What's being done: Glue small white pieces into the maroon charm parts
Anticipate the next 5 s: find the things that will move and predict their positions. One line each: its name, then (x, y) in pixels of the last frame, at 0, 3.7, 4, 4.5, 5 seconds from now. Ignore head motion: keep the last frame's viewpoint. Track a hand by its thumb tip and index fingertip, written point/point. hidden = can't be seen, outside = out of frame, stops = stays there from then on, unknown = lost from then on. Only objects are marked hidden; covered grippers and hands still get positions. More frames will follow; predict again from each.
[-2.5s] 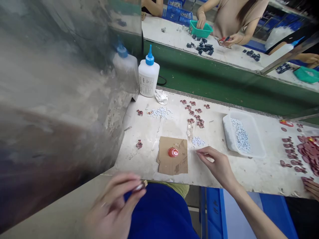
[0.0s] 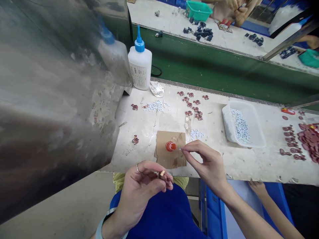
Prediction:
maroon charm part: hidden hidden (155, 166) (156, 163) (154, 159)
right hand: (186, 152)/(182, 152) (191, 145)/(191, 146) (193, 144)/(191, 145) (197, 148)/(192, 145) (193, 144)/(190, 146)

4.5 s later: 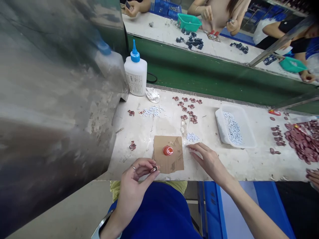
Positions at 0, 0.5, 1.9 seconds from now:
small white piece: hidden (188, 148) (169, 161)
left hand: (158, 170)/(151, 171) (155, 166)/(153, 164) (163, 167)/(164, 163)
right hand: (194, 152)/(190, 149) (190, 148)/(188, 149) (174, 164)/(171, 164)

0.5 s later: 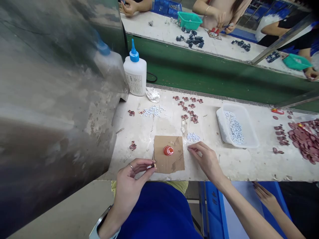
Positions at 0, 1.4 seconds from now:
maroon charm part: (152, 165) (159, 166)
small white piece: (188, 147) (168, 162)
left hand: (155, 167)/(152, 165) (162, 168)/(163, 164)
right hand: (190, 148)/(188, 149) (173, 165)/(171, 165)

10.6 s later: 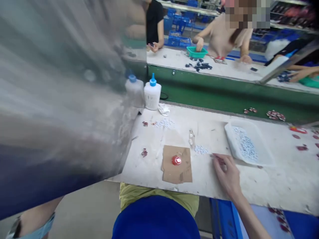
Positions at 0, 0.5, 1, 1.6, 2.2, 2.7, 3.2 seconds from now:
maroon charm part: hidden hidden (145, 177) (163, 176) (161, 172) (170, 173) (172, 173)
small white piece: hidden hidden hidden hidden (182, 159) (180, 165) (177, 168)
right hand: (215, 159)/(212, 155) (201, 158)/(195, 158) (200, 159)/(198, 160) (202, 162)/(198, 162) (185, 161)/(182, 161) (183, 166)/(181, 166) (180, 170)/(177, 170)

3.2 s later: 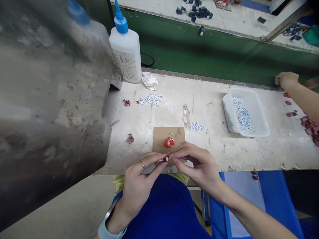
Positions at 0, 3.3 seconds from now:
maroon charm part: (163, 160) (196, 98)
left hand: (165, 162)/(168, 158) (135, 184)/(131, 175)
right hand: (173, 159)/(170, 160) (178, 145)/(173, 146)

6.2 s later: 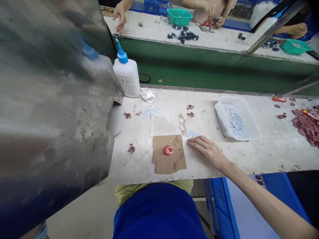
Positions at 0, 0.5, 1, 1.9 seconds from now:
small white piece: hidden (188, 143) (172, 151) (165, 174)
right hand: (193, 146)/(187, 144) (191, 145)/(189, 147) (176, 152)/(174, 153) (169, 175)/(166, 178)

